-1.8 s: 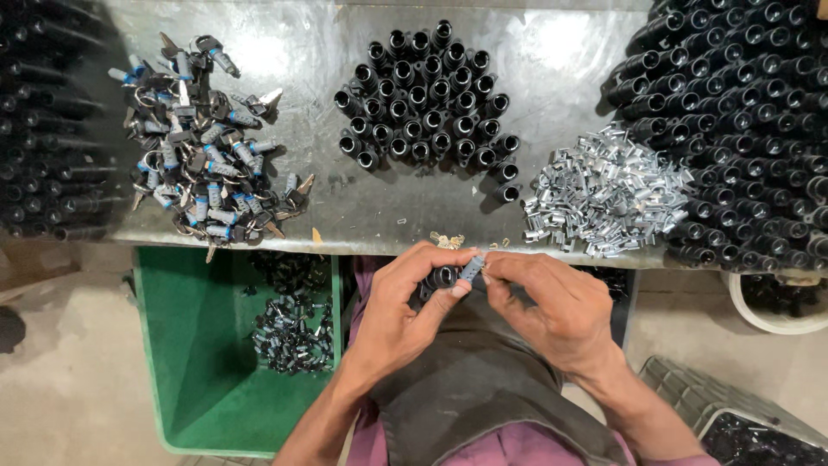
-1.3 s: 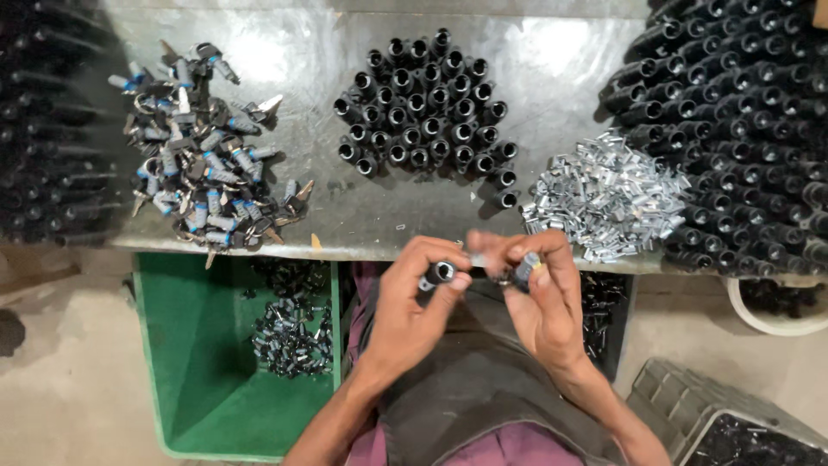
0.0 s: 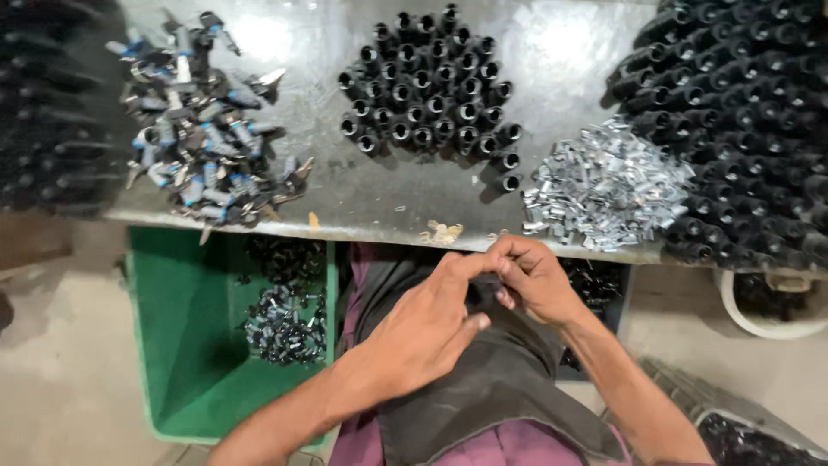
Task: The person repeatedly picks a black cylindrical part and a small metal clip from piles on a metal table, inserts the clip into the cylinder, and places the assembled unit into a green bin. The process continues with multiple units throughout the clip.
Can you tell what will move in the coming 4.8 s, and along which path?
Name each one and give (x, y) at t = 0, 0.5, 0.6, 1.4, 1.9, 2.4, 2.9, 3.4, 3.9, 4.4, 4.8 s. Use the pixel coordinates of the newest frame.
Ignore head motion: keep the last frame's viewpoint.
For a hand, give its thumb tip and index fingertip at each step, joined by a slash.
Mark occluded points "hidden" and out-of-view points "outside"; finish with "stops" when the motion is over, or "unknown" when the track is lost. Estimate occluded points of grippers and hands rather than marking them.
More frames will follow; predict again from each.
black cylindrical lock housing: (483, 290) (481, 298) (524, 314) hidden hidden hidden hidden hidden hidden hidden hidden
grey lock core with keys: (291, 176) (291, 176) (291, 176) (336, 185) (427, 267) (440, 252) (437, 249) (451, 252) (463, 251) (482, 248) (469, 237)
black cylindrical lock housing: (367, 142) (367, 142) (367, 142) (367, 142) (367, 142) (367, 142) (367, 142) (367, 142) (367, 142) (367, 142) (393, 192)
left hand: (473, 316)/(487, 258) (474, 314)/(490, 277) (456, 305)/(455, 248) (342, 194)/(325, 175) (392, 237)/(400, 228) (434, 265)/(433, 238) (424, 259)/(432, 245) (440, 260)/(448, 253) (450, 264)/(454, 255) (441, 235)/(430, 226) (404, 193)/(395, 193)
right hand: (482, 260)/(480, 261) (478, 276)/(466, 267) (509, 272)/(495, 277) (523, 258)/(528, 243) (448, 257)/(445, 248) (456, 248)/(457, 240) (453, 252)/(464, 244) (459, 256)/(467, 232) (472, 259)/(482, 249) (496, 253)/(474, 243) (471, 241)/(448, 228)

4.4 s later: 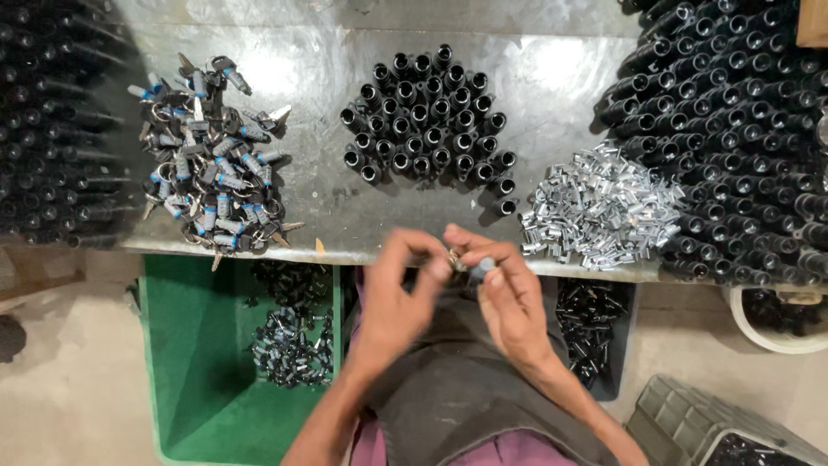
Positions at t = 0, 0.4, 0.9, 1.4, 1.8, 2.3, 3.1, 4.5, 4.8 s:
grey lock core with keys: (480, 269) (469, 258) (448, 264) (442, 277) (453, 284) hidden hidden hidden hidden
black cylindrical lock housing: (369, 173) (393, 218) (425, 277) (428, 277) hidden hidden hidden hidden hidden
grey lock core with keys: hidden hidden hidden hidden hidden hidden (405, 254) (430, 244) (436, 246)
black cylindrical lock housing: (352, 159) (352, 159) (352, 159) (352, 159) (352, 159) (352, 159) (352, 159) (390, 243) (403, 251)
left hand: (441, 257)/(431, 248) (405, 217)/(396, 217) (440, 282)/(428, 258) (427, 282)/(448, 260) (423, 285)/(445, 264) (296, 161)/(278, 141) (396, 237)/(418, 229) (411, 240)/(393, 223) (417, 262)/(421, 231)
right hand: (494, 274)/(473, 264) (471, 262)/(448, 249) (463, 271)/(452, 259) (454, 295)/(450, 273) (444, 284)/(457, 270) (493, 321)/(483, 292) (446, 253)/(444, 247) (441, 257)/(419, 232) (453, 254)/(445, 240)

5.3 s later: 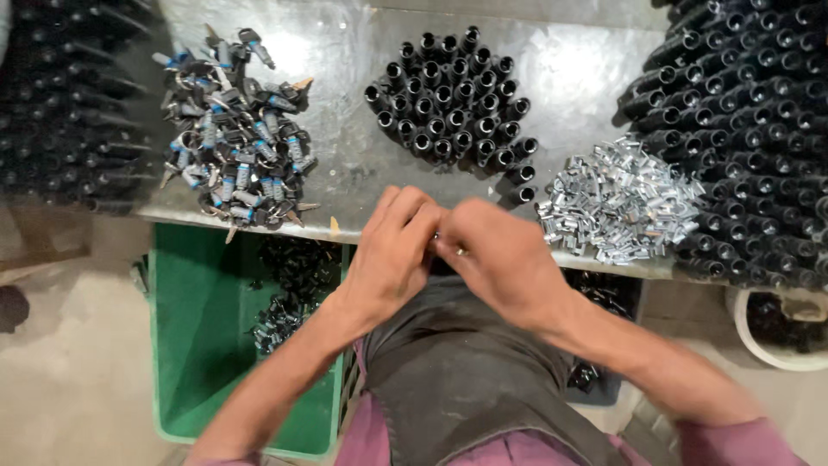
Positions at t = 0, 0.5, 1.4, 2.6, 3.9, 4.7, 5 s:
grey lock core with keys: hidden hidden (407, 233) (457, 240) (469, 234) hidden hidden
black cylindrical lock housing: (423, 141) (423, 141) (423, 141) (423, 141) (445, 233) hidden hidden
left hand: (418, 247)/(434, 222) (318, 185)/(302, 172) (394, 239)/(406, 227) (446, 252)/(452, 240) (452, 244)/(461, 219) (445, 289)/(432, 248) (307, 188)/(289, 182)
right hand: (443, 245)/(454, 235) (480, 306)/(473, 276) (441, 254)/(440, 245) (468, 245)/(477, 237) (477, 239)/(470, 219) (590, 295)/(576, 299) (510, 286)/(508, 260)

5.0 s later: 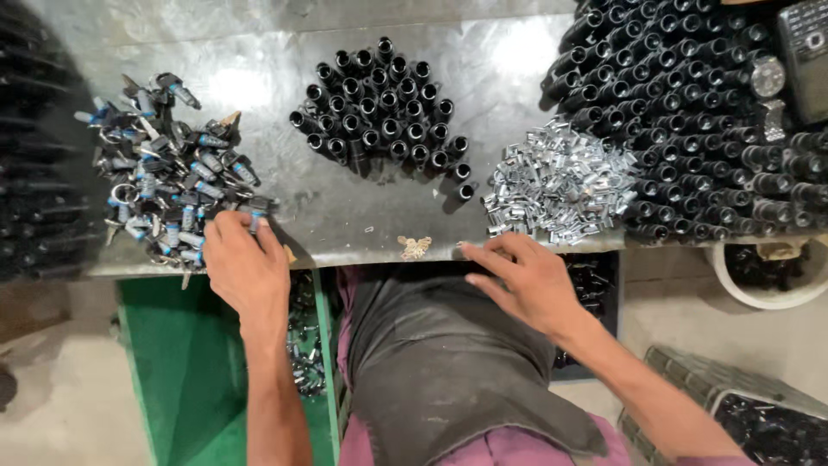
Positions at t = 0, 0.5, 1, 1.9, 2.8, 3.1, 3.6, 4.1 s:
grey lock core with keys: (256, 217) (405, 261) (441, 251) (427, 249) (433, 253) (435, 246) hidden hidden
black cylindrical lock housing: (358, 154) (358, 154) (358, 154) (399, 248) (408, 253) hidden hidden hidden
grey lock core with keys: (242, 171) (242, 171) (242, 171) (242, 171) (242, 171) (242, 171) (299, 209) (352, 243)
left hand: (261, 218)/(241, 216) (390, 260)/(406, 253) (433, 254)/(428, 251) (415, 252)/(395, 235) (403, 257)/(412, 238) (409, 272)/(413, 203) (274, 175)/(268, 161) (343, 246)/(358, 227)
right hand: (477, 280)/(471, 255) (442, 262)/(441, 252) (450, 252)/(439, 235) (442, 260)/(436, 245) (420, 261)/(438, 243) (423, 264)/(433, 243) (403, 263)/(406, 235) (411, 238)/(407, 232)

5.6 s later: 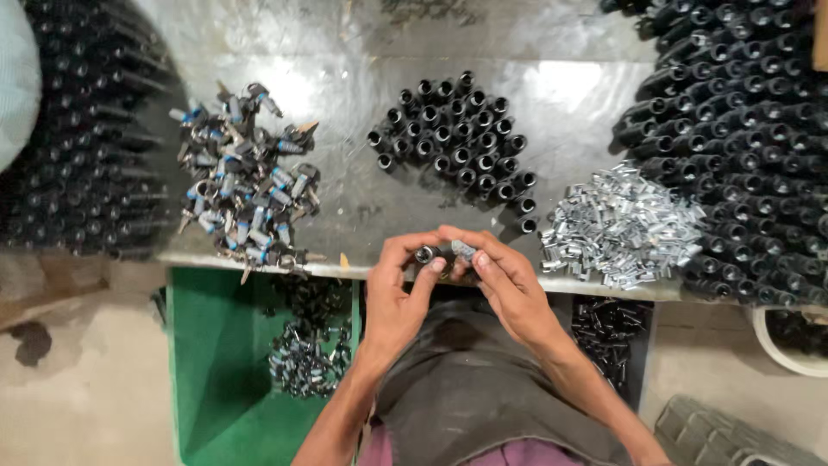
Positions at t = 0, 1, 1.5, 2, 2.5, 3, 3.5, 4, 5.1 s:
grey lock core with keys: (303, 183) (304, 180) (405, 268) (441, 275) (488, 257) (436, 275) (451, 285) hidden hidden
black cylindrical lock housing: (384, 160) (384, 160) (384, 160) (384, 160) (399, 220) (414, 282) (436, 283) (445, 322) (383, 279)
left hand: (436, 264)/(433, 245) (312, 189)/(286, 176) (392, 271)/(406, 258) (436, 286)/(437, 276) (405, 204)/(400, 193) (430, 279)/(443, 256) (426, 280)/(451, 248) (441, 332)/(442, 301) (375, 258)/(366, 265)
right hand: (477, 264)/(453, 244) (466, 316)/(467, 288) (454, 285)/(455, 278) (453, 279)/(457, 256) (486, 252)/(472, 241) (450, 286)/(445, 267) (450, 282)/(460, 267) (439, 298)/(422, 294) (411, 278)/(388, 260)

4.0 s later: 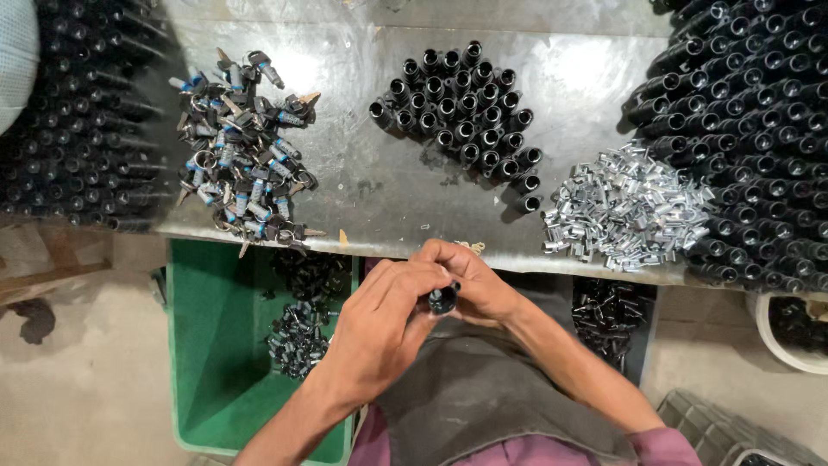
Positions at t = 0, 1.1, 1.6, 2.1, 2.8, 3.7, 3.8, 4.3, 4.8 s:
black cylindrical lock housing: (442, 299) (381, 256) (420, 297) hidden hidden hidden hidden hidden hidden
grey lock core with keys: hidden hidden hidden hidden (396, 255) (461, 251) (460, 252) (512, 232) (452, 204)
black cylindrical lock housing: (378, 111) (378, 111) (378, 111) (378, 111) (378, 111) (378, 111) (378, 111) (378, 111) (397, 197)
left hand: (439, 310)/(440, 278) (374, 235)/(365, 242) (433, 309)/(422, 274) (322, 138)/(315, 125) (383, 242)/(403, 240) (453, 259)/(455, 246) (452, 262)/(455, 251) (393, 143)/(364, 104) (424, 200)/(417, 181)
right hand: (437, 276)/(421, 272) (410, 257)/(387, 237) (423, 275)/(414, 278) (489, 317)/(469, 294) (431, 256)/(433, 246) (479, 263)/(486, 252) (480, 264)/(485, 248) (518, 238)/(493, 231) (469, 217)/(444, 196)

